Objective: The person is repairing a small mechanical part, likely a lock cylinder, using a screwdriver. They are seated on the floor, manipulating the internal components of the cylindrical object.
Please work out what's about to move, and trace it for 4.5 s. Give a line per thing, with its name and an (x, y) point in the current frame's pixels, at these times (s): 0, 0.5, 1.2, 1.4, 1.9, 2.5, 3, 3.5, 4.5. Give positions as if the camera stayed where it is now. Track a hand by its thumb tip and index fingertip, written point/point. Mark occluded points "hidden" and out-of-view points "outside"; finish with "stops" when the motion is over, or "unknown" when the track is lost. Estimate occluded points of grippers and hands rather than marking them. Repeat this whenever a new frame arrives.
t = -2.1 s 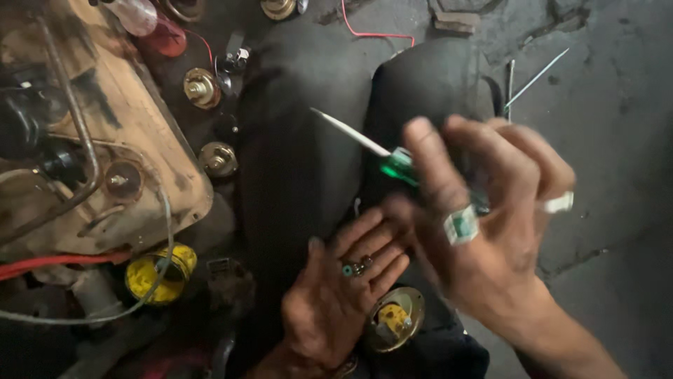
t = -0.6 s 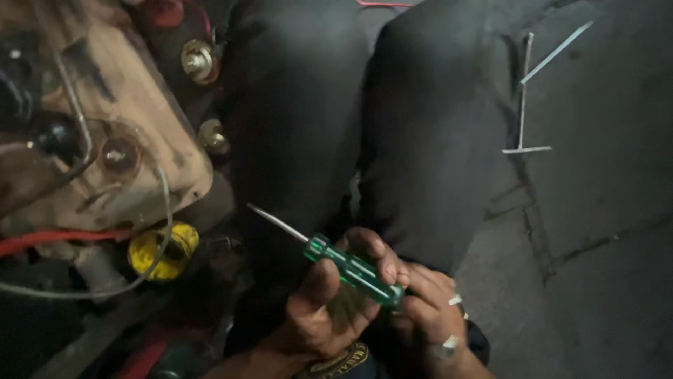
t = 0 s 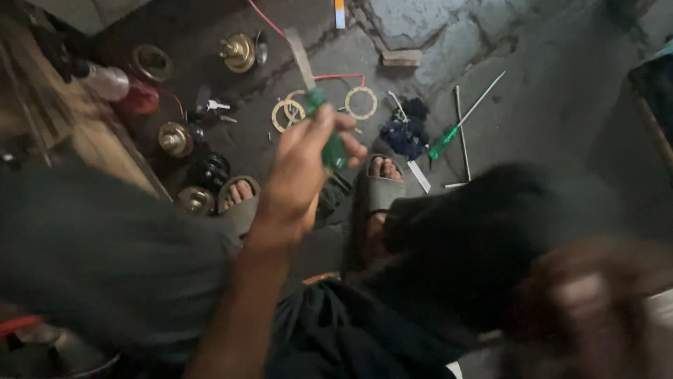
short green-handled screwdriver: (318, 105) (372, 155) hidden hidden hidden (352, 123) stops
round brass horn housing with yellow coil: hidden (449, 127) (355, 134) (359, 129) (359, 134) (336, 136) (338, 139) (336, 142) (340, 126)
left hand: (319, 120)/(347, 133) (371, 168)/(364, 168) (341, 111)/(355, 112) (363, 121)/(365, 105) (331, 115)/(328, 102) (318, 111)/(332, 124) (326, 115)/(332, 119) (328, 116)/(341, 123) (326, 106)/(340, 112)
right hand: (455, 326)/(460, 324) (445, 88)/(441, 91) (376, 117)/(373, 120) (376, 121)/(371, 121) (367, 123)/(363, 128) (351, 130)/(350, 122) (347, 130)/(352, 120) (349, 131)/(355, 110) (353, 121)/(359, 101)

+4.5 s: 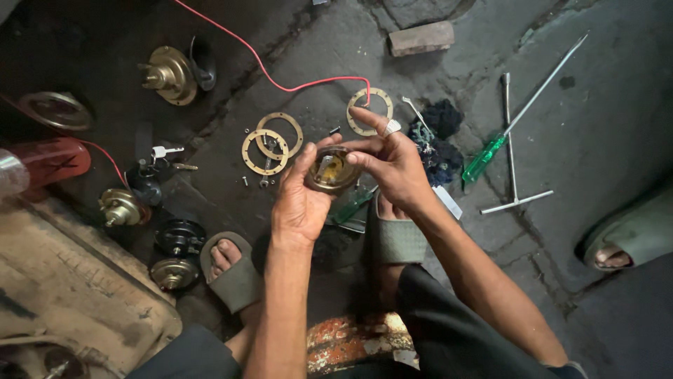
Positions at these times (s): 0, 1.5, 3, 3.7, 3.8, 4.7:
round brass horn housing with yellow coil: (332, 171) (324, 164) (330, 171) (306, 167) (281, 166) (300, 179)
left hand: (306, 148)/(329, 140) (293, 152)/(315, 142) (295, 160)/(312, 149) (275, 155)/(291, 145) (247, 156)/(263, 146) (278, 160)/(285, 157)
right hand: (350, 157)/(353, 111) (332, 155)/(325, 128) (330, 161)/(336, 143) (343, 147)/(338, 139) (361, 144)/(357, 136) (352, 160)/(346, 152)

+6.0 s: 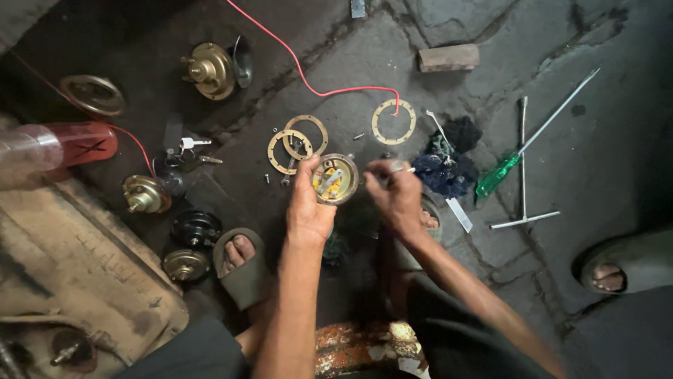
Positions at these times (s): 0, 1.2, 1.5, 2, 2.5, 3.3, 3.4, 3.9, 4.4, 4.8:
round brass horn housing with yellow coil: (333, 179) (349, 178) (347, 179) (352, 179) (346, 175) (353, 180) (354, 181) (351, 177) stops
left hand: (312, 158)/(318, 157) (331, 155)/(339, 156) (331, 157)/(341, 157) (337, 158)/(345, 156) (324, 152)/(329, 151) (335, 157)/(344, 158) (336, 158)/(343, 158) (335, 157)/(342, 158) (340, 158)/(346, 160) (335, 155)/(346, 156)
right hand: (366, 177)/(369, 166) (349, 167)/(354, 158) (349, 170)/(352, 160) (351, 165)/(355, 152) (396, 149)/(395, 142) (367, 170)/(363, 160) (361, 171)/(353, 158) (357, 166)/(357, 158) stops

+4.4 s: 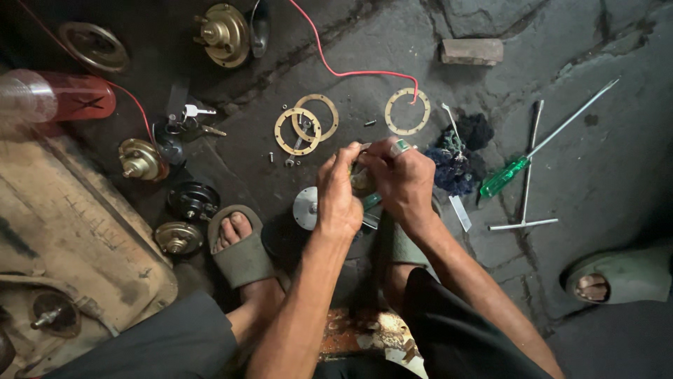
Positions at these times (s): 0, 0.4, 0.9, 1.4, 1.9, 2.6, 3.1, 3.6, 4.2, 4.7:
round brass horn housing with yellow coil: (364, 171) (365, 167) (364, 167) (372, 166) (374, 159) (386, 163) (403, 160) (406, 159) (417, 162) (414, 163)
left hand: (351, 147)/(357, 150) (347, 144)/(358, 146) (349, 144)/(361, 145) (349, 142)/(365, 139) (348, 140)/(360, 132) (361, 140)/(373, 134) (384, 165)/(395, 130) (359, 152)/(391, 132) (383, 152)/(401, 132) (383, 155)/(396, 137)
right hand: (367, 155)/(370, 149) (368, 159)/(372, 146) (363, 158)/(371, 154) (397, 157)/(398, 151) (391, 169)/(388, 159) (393, 168)/(393, 150) (417, 164)/(412, 152) (388, 170)/(417, 156) (398, 164)/(422, 158) (397, 164)/(421, 159)

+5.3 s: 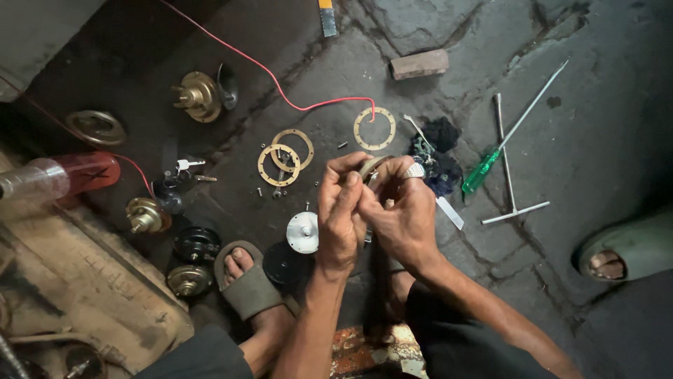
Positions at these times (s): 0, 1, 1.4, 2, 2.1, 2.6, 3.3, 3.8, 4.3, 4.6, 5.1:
round brass horn housing with yellow coil: (377, 182) (372, 180) (380, 182) (371, 182) (369, 179) (364, 186) (367, 185) (372, 187) (372, 189) (371, 185) (378, 189)
left hand: (351, 178)/(358, 158) (342, 173)/(353, 158) (355, 178)/(362, 159) (337, 166)/(361, 153) (328, 164)/(361, 150) (321, 164)/(371, 160) (316, 165)/(361, 158) (351, 179)/(365, 159) (352, 179)/(364, 159) (347, 186)/(363, 154) (355, 190)/(370, 155)
right hand: (358, 187)/(378, 185) (359, 192)/(378, 165) (361, 187)/(384, 175) (393, 175)/(390, 168) (412, 168)/(408, 161) (406, 163)/(401, 157) (406, 168)/(396, 160) (395, 180)/(393, 168) (390, 177)/(390, 169) (391, 176)/(391, 164) (392, 180)/(406, 162)

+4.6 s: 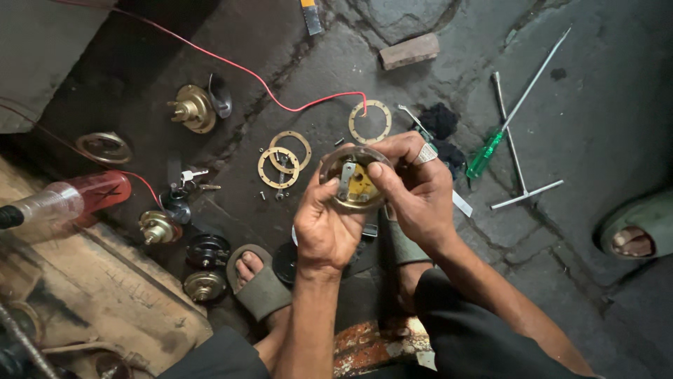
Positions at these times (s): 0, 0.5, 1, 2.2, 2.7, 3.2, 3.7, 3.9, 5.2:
round brass horn housing with yellow coil: (355, 179) (360, 183) (373, 187) (371, 190) (381, 190) (377, 193) (372, 201) (369, 197) (373, 201)
left hand: (331, 183)/(346, 148) (337, 185)/(352, 148) (348, 189)/(365, 152) (346, 188)/(366, 155) (353, 188)/(371, 157) (358, 198)/(366, 164) (367, 207)/(367, 171) (362, 193)/(366, 165) (361, 192)/(368, 172)
right hand: (374, 168)/(373, 156) (374, 172)/(383, 152) (372, 185)/(382, 175) (371, 184)/(385, 174) (377, 182)/(380, 149) (375, 192)/(373, 152) (383, 195)/(368, 151) (383, 186)/(368, 145) (379, 183)/(382, 164)

